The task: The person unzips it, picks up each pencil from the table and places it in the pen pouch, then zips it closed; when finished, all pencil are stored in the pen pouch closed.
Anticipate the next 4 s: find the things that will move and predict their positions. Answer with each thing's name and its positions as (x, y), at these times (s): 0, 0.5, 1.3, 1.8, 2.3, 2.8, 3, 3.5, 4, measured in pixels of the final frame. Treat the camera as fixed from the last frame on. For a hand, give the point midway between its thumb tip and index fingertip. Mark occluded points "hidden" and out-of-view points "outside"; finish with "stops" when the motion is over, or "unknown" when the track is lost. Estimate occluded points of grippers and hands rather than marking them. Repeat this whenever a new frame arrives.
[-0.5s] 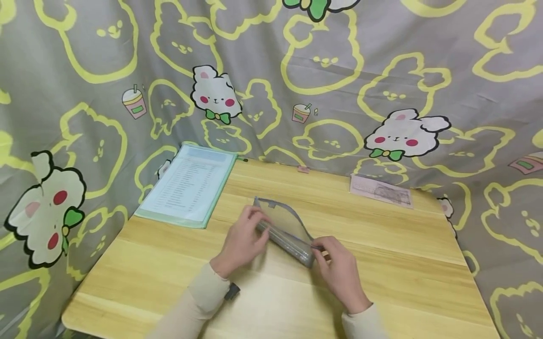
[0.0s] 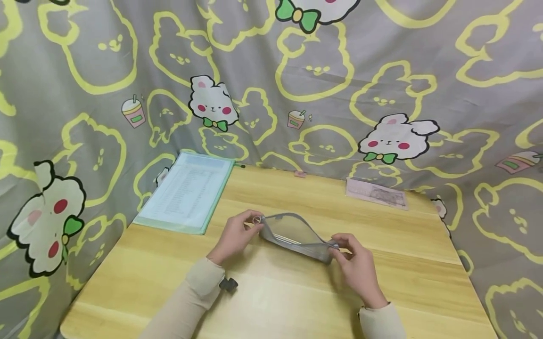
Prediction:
gray mesh pen pouch: (296, 239) (301, 237) (307, 234) (309, 235) (312, 232) (287, 235) (293, 235) (295, 234) (294, 229)
left hand: (264, 223) (264, 224) (261, 228) (262, 230) (264, 228) (253, 225) (253, 225) (255, 225) (257, 217)
right hand: (333, 246) (344, 232) (259, 233) (258, 230) (262, 229) (317, 240) (342, 244) (341, 237) (330, 224)

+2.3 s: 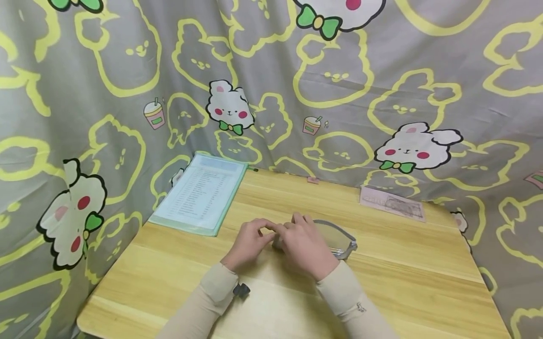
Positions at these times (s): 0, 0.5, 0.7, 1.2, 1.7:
gray mesh pen pouch: (326, 239) (300, 240) (306, 241) (308, 240) (308, 234)
left hand: (277, 233) (266, 229) (266, 229) (268, 229) (270, 222)
right hand: (276, 234) (331, 247) (357, 253) (356, 246) (344, 232)

